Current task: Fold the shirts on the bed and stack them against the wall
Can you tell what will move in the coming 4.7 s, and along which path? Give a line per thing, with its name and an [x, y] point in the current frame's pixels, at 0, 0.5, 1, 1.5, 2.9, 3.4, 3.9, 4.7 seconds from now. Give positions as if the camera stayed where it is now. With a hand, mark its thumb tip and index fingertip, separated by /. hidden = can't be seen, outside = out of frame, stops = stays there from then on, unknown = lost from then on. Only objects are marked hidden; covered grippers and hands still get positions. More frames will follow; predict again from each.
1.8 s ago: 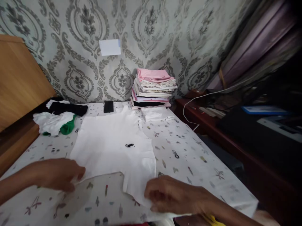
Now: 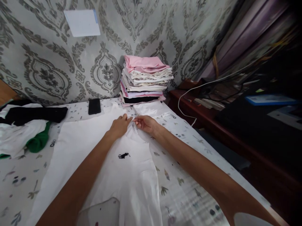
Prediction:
white T-shirt with black logo: [104, 154] [104, 150] [104, 154] [106, 158] [104, 156] [104, 160] [103, 161] [99, 167]
left hand: [126, 123]/[132, 118] [126, 123]/[132, 117] [135, 139]/[136, 131] [113, 121]/[117, 121] [112, 136]/[115, 139] [64, 126]/[71, 116] [60, 126]/[66, 125] [54, 146]/[61, 145]
right hand: [136, 119]/[135, 117] [139, 121]/[137, 117] [143, 143]/[148, 148] [118, 119]/[119, 119] [128, 113]/[127, 114] [118, 132]/[118, 127] [121, 127]/[117, 126] [128, 144]/[120, 145]

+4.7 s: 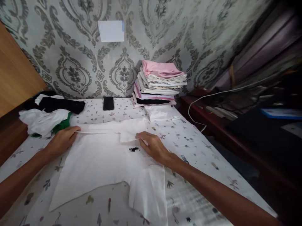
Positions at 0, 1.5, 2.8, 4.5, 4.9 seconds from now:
left hand: [76, 132]/[81, 132] [87, 124]/[83, 126] [137, 126]/[136, 118] [142, 132]/[142, 125] [142, 132]/[142, 125]
right hand: [141, 139]/[134, 139] [130, 122]/[130, 116] [147, 114]/[144, 114] [143, 116]/[144, 116] [144, 114]/[144, 116]

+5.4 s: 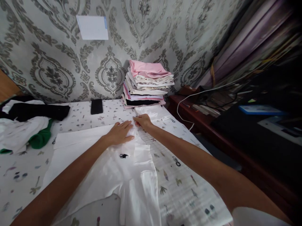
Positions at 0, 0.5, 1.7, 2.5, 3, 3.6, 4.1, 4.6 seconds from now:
white T-shirt with black logo: [101, 163] [102, 163] [102, 164] [102, 166] [96, 159] [97, 151] [96, 152] [99, 152]
left hand: [133, 136]/[133, 126] [135, 135]/[134, 126] [78, 146]/[75, 133] [58, 221]/[68, 213] [49, 171]/[50, 174] [54, 166]/[54, 161] [127, 138]/[132, 136] [131, 134]/[132, 133]
right hand: [134, 119]/[135, 121] [130, 120]/[127, 117] [123, 143]/[119, 133] [160, 217]/[147, 216] [138, 147]/[135, 148] [130, 134]/[133, 136] [145, 137]/[142, 142] [153, 159]/[145, 145]

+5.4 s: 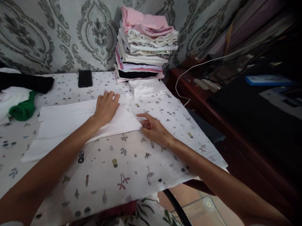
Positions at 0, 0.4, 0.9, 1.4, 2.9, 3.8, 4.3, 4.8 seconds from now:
left hand: [118, 103]/[119, 100] [124, 126]/[135, 126] [123, 128]/[138, 127] [104, 118]/[112, 111] [47, 142]/[54, 133] unknown
right hand: [143, 130]/[136, 117] [143, 133]/[138, 119] [143, 130]/[138, 120] [118, 122]/[111, 116] [111, 121]/[111, 111] [132, 107]/[133, 112] [127, 108]/[130, 109] [114, 103]/[111, 103]

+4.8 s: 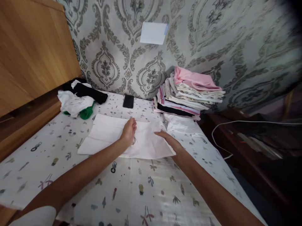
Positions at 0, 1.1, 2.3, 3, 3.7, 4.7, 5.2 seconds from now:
white T-shirt with black logo: [126, 138] [102, 135] [106, 134] [103, 138] [144, 140] [206, 68] [201, 66]
left hand: [131, 118]/[135, 116] [95, 114]/[98, 117] [134, 120]/[136, 114] [116, 124]/[116, 120] [140, 119]/[140, 112] [191, 68]/[188, 62] [184, 73]/[185, 73]
right hand: [154, 131]/[150, 130] [89, 125]/[100, 121] [87, 159]/[96, 138] [116, 149]/[120, 146] [167, 144]/[160, 140] unknown

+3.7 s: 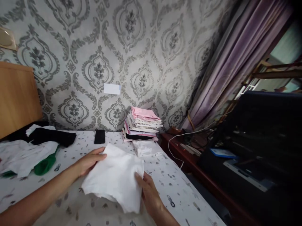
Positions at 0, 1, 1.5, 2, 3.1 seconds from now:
white T-shirt with black logo: [116, 176] [147, 109] [143, 109] hidden [142, 116]
black garment: [52, 137] [52, 137] [52, 137] [55, 136] [95, 184]
left hand: [110, 156]/[111, 148] [140, 109]/[137, 105] [136, 113]/[137, 112] [70, 141]/[75, 136] [101, 165]/[97, 163]

